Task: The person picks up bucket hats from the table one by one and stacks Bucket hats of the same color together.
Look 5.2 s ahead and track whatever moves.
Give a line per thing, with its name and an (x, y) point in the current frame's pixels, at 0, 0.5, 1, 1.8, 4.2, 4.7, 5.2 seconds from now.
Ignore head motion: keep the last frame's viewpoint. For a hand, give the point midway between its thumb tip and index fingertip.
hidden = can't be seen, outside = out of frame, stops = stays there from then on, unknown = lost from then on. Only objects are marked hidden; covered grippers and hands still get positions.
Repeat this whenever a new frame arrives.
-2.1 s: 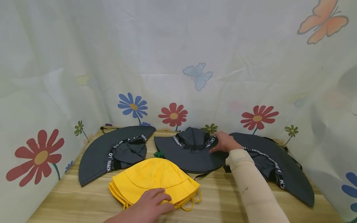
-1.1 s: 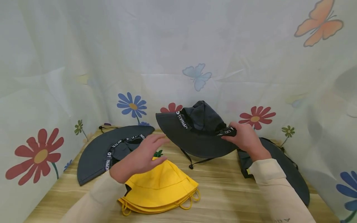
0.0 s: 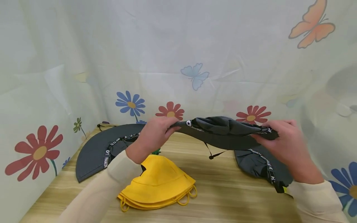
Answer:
dark gray bucket hat: (223, 132) (250, 165) (248, 178) (241, 190) (234, 190) stops
dark gray bucket hat: (262, 165) (262, 165) (262, 165) (262, 165) (262, 165) (262, 165) (261, 156)
left hand: (182, 128) (202, 158) (208, 166) (191, 177) (170, 188) (171, 187) (167, 188)
right hand: (257, 133) (278, 163) (278, 168) (259, 176) (283, 170) unknown

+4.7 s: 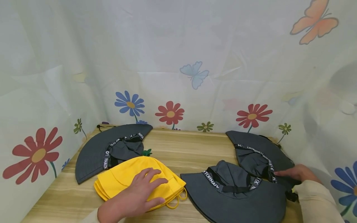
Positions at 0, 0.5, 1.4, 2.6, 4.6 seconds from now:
dark gray bucket hat: (262, 157) (262, 150) (262, 147) (223, 159) (209, 174)
left hand: (170, 189) (166, 189) (170, 185) (187, 140) (175, 147)

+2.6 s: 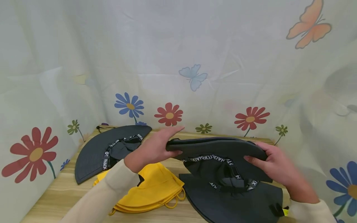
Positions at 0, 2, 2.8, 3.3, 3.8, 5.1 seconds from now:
dark gray bucket hat: (220, 159) (207, 174) (218, 162) (217, 159) (221, 152) (250, 156)
left hand: (186, 140) (174, 147) (179, 140) (177, 137) (176, 142) (201, 153)
right hand: (246, 153) (230, 171) (231, 166) (236, 170) (246, 154) (290, 155)

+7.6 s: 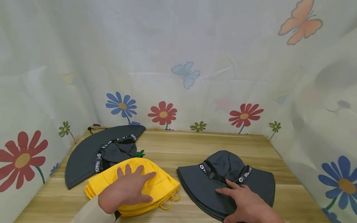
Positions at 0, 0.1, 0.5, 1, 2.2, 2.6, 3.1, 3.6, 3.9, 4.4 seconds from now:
dark gray bucket hat: (226, 181) (226, 181) (226, 175) (225, 169) (225, 173) stops
dark gray bucket hat: (103, 152) (103, 152) (103, 152) (103, 152) (108, 147) (109, 145) (120, 133) (144, 126) (163, 140) hidden
stack of yellow bucket hats: (133, 185) (134, 186) (142, 184) stops
left hand: (161, 185) (159, 187) (168, 187) (163, 177) (103, 164) (95, 158) (90, 145) (108, 132) (122, 135) unknown
right hand: (220, 202) (221, 201) (220, 192) (219, 184) (214, 185) (214, 186) (211, 179) (211, 157) (208, 141) unknown

